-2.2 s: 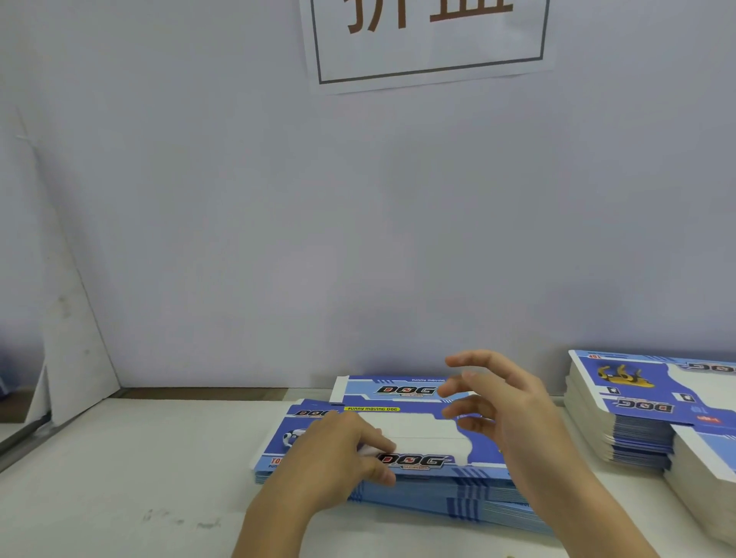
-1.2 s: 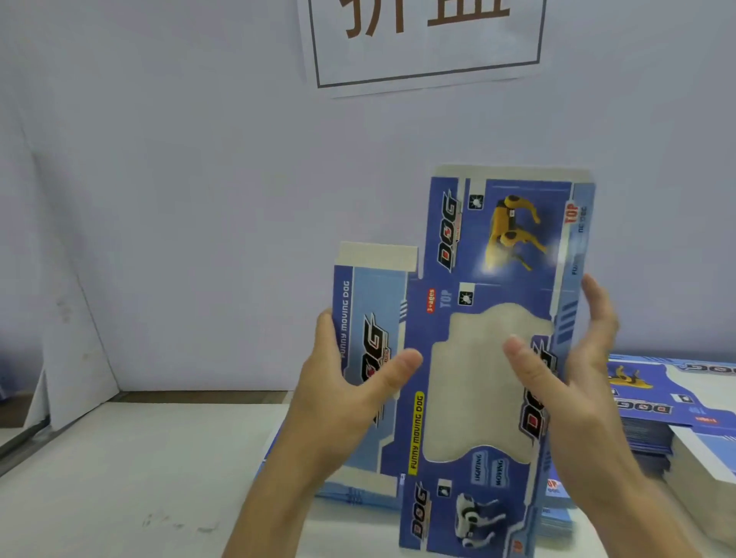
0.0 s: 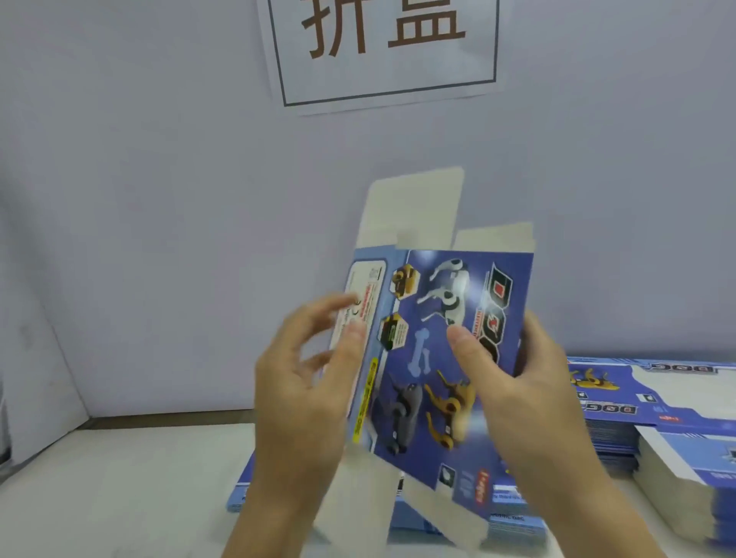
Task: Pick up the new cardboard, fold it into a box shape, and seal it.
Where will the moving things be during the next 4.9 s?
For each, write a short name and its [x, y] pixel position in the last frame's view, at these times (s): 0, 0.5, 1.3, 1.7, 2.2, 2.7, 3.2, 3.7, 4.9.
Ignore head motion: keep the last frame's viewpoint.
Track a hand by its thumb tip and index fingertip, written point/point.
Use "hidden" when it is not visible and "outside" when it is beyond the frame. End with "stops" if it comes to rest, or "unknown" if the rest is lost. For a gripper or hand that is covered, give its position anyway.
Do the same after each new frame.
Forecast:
blue DOG toy carton: [431, 362] [417, 401] [427, 432] [426, 433] [422, 434] [421, 427] [419, 435] [419, 435] [381, 314]
left hand: [366, 318]/[365, 294] [413, 356]/[361, 289] [352, 337]/[371, 345] [323, 326]/[358, 321] [365, 322]/[372, 325] [371, 323]/[376, 309] [353, 354]/[385, 347] [419, 376]/[406, 349] [279, 337]/[278, 330]
right hand: [449, 330]/[451, 306] [424, 366]/[500, 256] [462, 318]/[455, 341] [509, 317]/[453, 316] [446, 324]/[441, 326] [458, 307]/[456, 301] [462, 362]/[448, 345] [452, 370]/[445, 363] [444, 363]/[484, 320]

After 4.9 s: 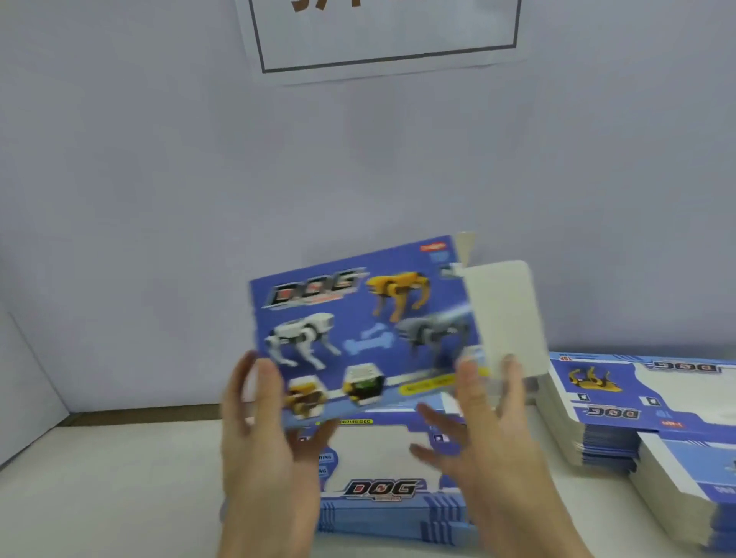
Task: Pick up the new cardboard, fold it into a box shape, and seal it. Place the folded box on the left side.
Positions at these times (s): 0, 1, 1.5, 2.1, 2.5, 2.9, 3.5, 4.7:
blue DOG toy carton: [379, 334] [398, 498] [402, 500] [399, 509] [404, 503] [474, 496] hidden hidden
blue DOG toy carton: [374, 458] [374, 458] [374, 458] [374, 458] [374, 458] [374, 458] [386, 457] [455, 392]
left hand: [263, 366]/[263, 343] [338, 384]/[346, 365] [350, 409]/[341, 355] [363, 411]/[355, 378] [372, 411]/[353, 365] outside/[401, 427] [378, 513]/[368, 434] [396, 419]/[336, 335]
right hand: [455, 409]/[492, 334] [423, 434]/[423, 372] [448, 425]/[427, 370] [439, 424]/[426, 400] [441, 404]/[434, 384] [605, 418]/[545, 392] [539, 401]/[516, 381] [486, 385]/[505, 338]

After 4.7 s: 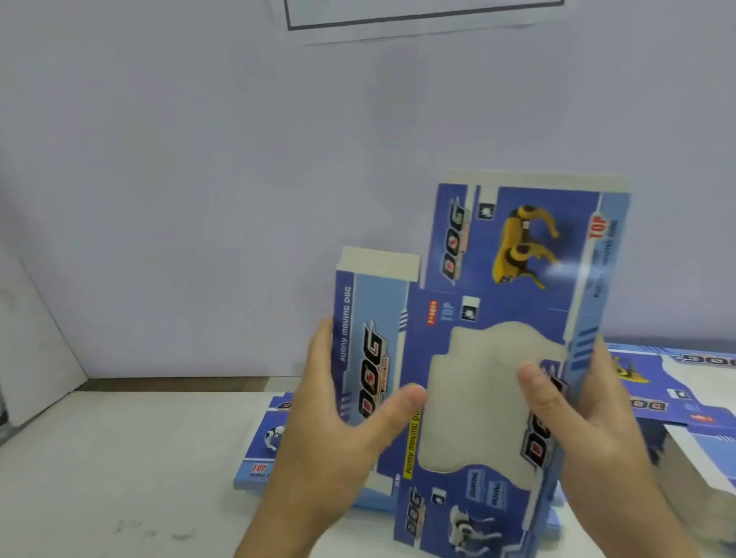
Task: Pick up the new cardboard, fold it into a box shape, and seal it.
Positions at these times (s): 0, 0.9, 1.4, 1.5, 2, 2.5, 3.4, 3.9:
blue DOG toy carton: [483, 368] [413, 341] [462, 378] [457, 378] [432, 379] [455, 409] [441, 447] [444, 453]
left hand: [424, 391]/[359, 305] [426, 345]/[370, 295] [414, 403]/[366, 278] unknown
right hand: [520, 361]/[541, 313] [407, 409]/[462, 289] [469, 455]/[446, 333] unknown

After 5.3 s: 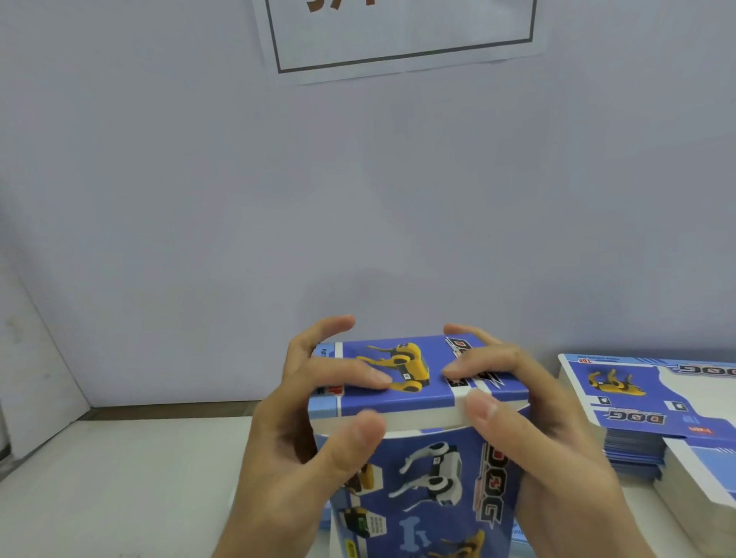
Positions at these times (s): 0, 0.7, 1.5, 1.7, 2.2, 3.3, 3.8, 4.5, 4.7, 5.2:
blue DOG toy carton: [423, 460] [424, 453] [458, 341] [422, 443] [422, 486] [422, 483] [424, 486] [480, 474] [76, 176] hidden
blue DOG toy carton: [274, 464] [274, 464] [274, 464] [274, 464] [274, 464] [274, 464] [274, 464] [274, 464] [274, 464] [392, 454]
left hand: [394, 428]/[385, 385] [403, 413]/[395, 399] [401, 407]/[367, 374] [353, 374]/[322, 333] [372, 394]/[398, 403] [370, 407]/[369, 367] [367, 408]/[379, 392] [396, 550]/[406, 410] [166, 359]/[149, 321] [378, 503]/[376, 441]
right hand: [467, 443]/[446, 391] [442, 409]/[453, 381] [507, 383]/[520, 326] [477, 439]/[498, 341] [481, 386]/[433, 402] [460, 395]/[447, 378] [474, 415]/[449, 397] unknown

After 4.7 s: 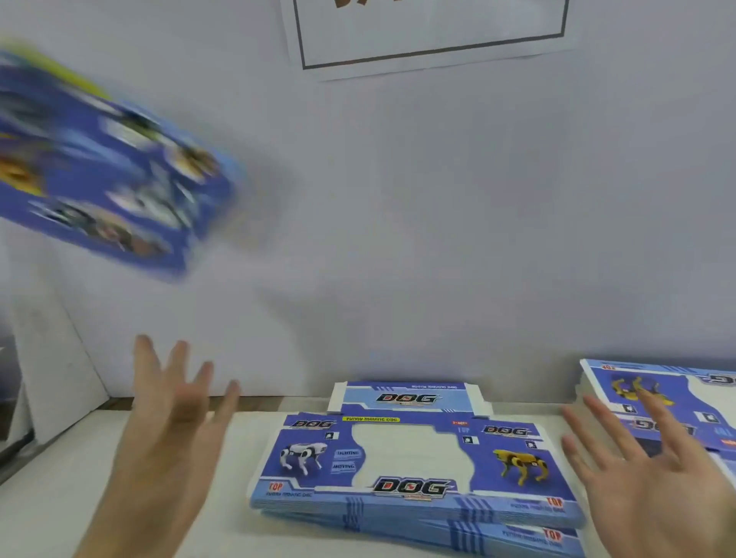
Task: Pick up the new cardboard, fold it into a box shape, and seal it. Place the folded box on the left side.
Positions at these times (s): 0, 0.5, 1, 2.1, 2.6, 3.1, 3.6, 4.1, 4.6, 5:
blue DOG toy carton: [412, 454] [411, 455] [500, 374] [427, 335] [435, 366] [444, 402] [449, 430] [445, 447] [463, 457] [465, 440]
left hand: [192, 351]/[172, 313] [393, 504]/[390, 441] [464, 436]/[473, 397] [458, 395]/[341, 324] unknown
right hand: [661, 400]/[635, 372] [547, 414]/[527, 402] [448, 379]/[466, 349] [463, 389]/[502, 305] unknown

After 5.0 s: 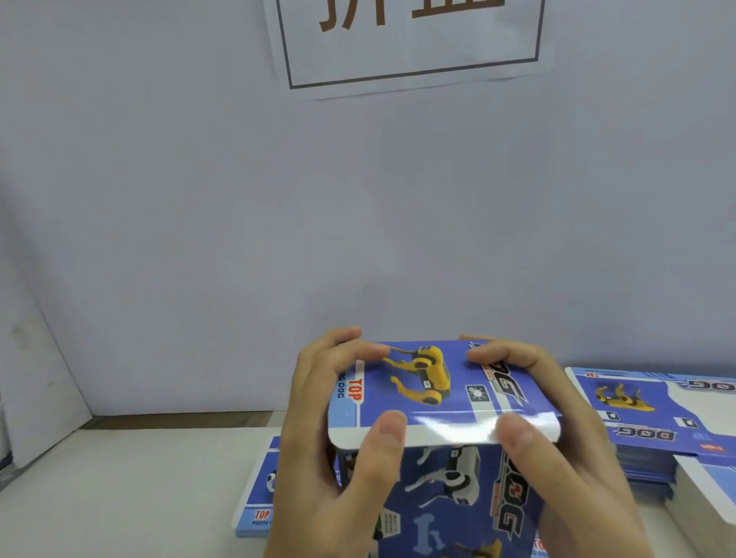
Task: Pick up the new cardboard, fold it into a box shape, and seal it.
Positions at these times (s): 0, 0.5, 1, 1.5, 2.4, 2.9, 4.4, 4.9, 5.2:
blue DOG toy carton: [443, 454] [437, 454] [441, 455] [458, 456] [318, 370] [504, 343] [435, 533] stops
left hand: [396, 418]/[390, 360] [395, 373]/[383, 342] [388, 417]/[396, 379] [484, 482]/[432, 379] [191, 351]/[170, 353] [413, 408]/[381, 377] [342, 396]/[371, 414] [375, 414]/[376, 386] [372, 411]/[384, 400]
right hand: [508, 446]/[474, 378] [505, 400]/[470, 352] [480, 434]/[476, 399] [494, 429]/[485, 387] [446, 403]/[421, 409] [571, 361]/[548, 317] [489, 420]/[472, 423] [472, 424]/[454, 405] [468, 414]/[459, 409]

